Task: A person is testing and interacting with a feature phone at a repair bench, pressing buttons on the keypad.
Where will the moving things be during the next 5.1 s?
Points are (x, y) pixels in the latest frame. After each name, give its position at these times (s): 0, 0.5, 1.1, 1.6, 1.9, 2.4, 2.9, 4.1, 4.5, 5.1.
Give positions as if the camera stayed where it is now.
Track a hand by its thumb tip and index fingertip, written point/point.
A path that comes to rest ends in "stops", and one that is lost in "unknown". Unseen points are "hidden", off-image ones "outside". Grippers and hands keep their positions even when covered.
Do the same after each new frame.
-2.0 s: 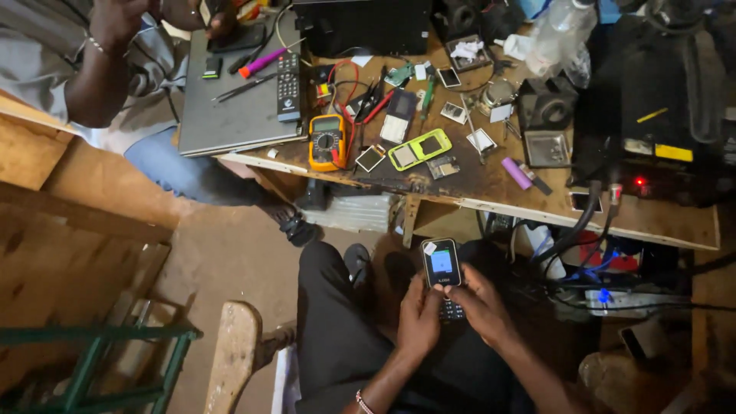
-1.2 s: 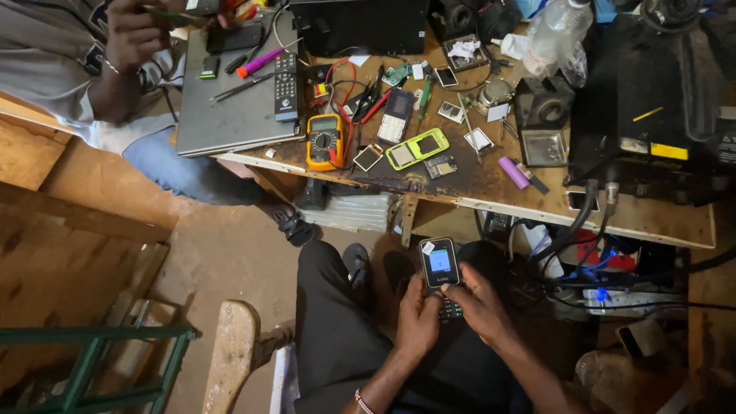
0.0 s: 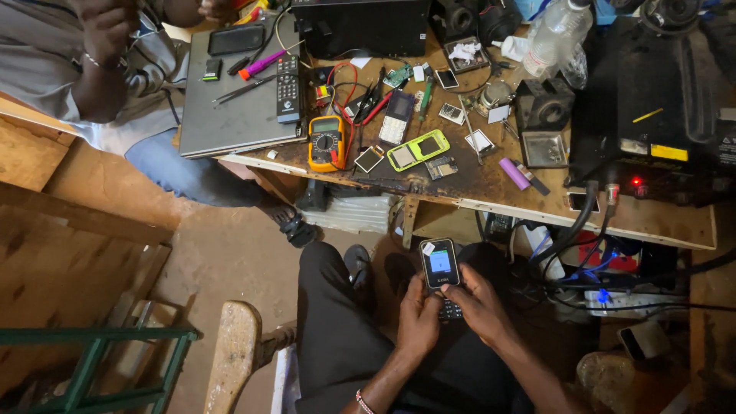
right hand: (443, 286)/(437, 269) (445, 281)/(459, 265) (440, 283)/(428, 273) stops

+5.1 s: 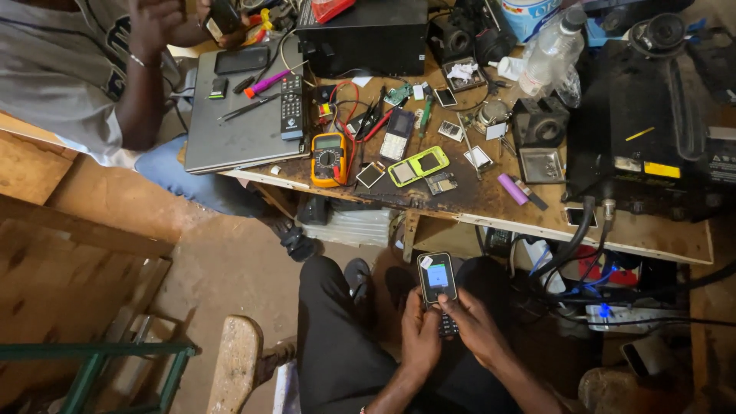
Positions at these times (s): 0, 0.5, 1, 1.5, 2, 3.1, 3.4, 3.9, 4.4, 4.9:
black feature phone with yellow trim: (440, 293) (438, 292) (438, 291) (439, 291) (436, 295) (460, 276) (459, 279) stops
left hand: (436, 307)/(441, 291) (432, 304)/(433, 283) (433, 305)/(436, 286) (433, 306)/(438, 288) (432, 308)/(432, 288) (455, 287)/(455, 267) (453, 290)/(454, 272) (455, 295)/(451, 272) stops
right hand: (442, 297)/(431, 289) (445, 298)/(437, 288) (447, 303)/(430, 293) (447, 299)/(432, 291) (443, 303)/(429, 295) (466, 288)/(456, 274) (463, 291)/(454, 278) stops

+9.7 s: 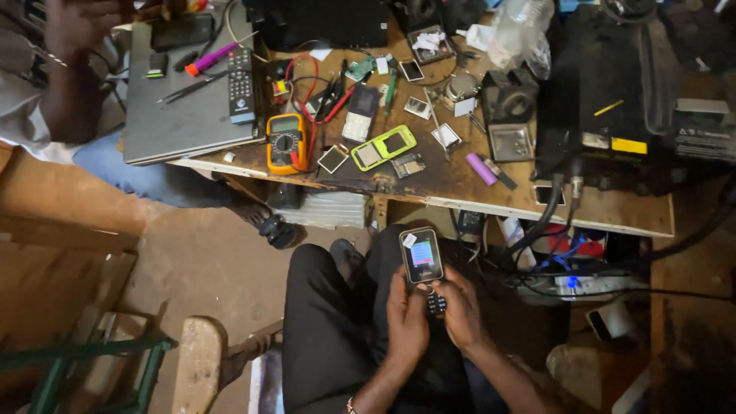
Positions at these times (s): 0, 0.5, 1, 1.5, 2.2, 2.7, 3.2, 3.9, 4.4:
right hand: (437, 283)/(425, 270) (435, 284)/(421, 268) (433, 287)/(420, 271) stops

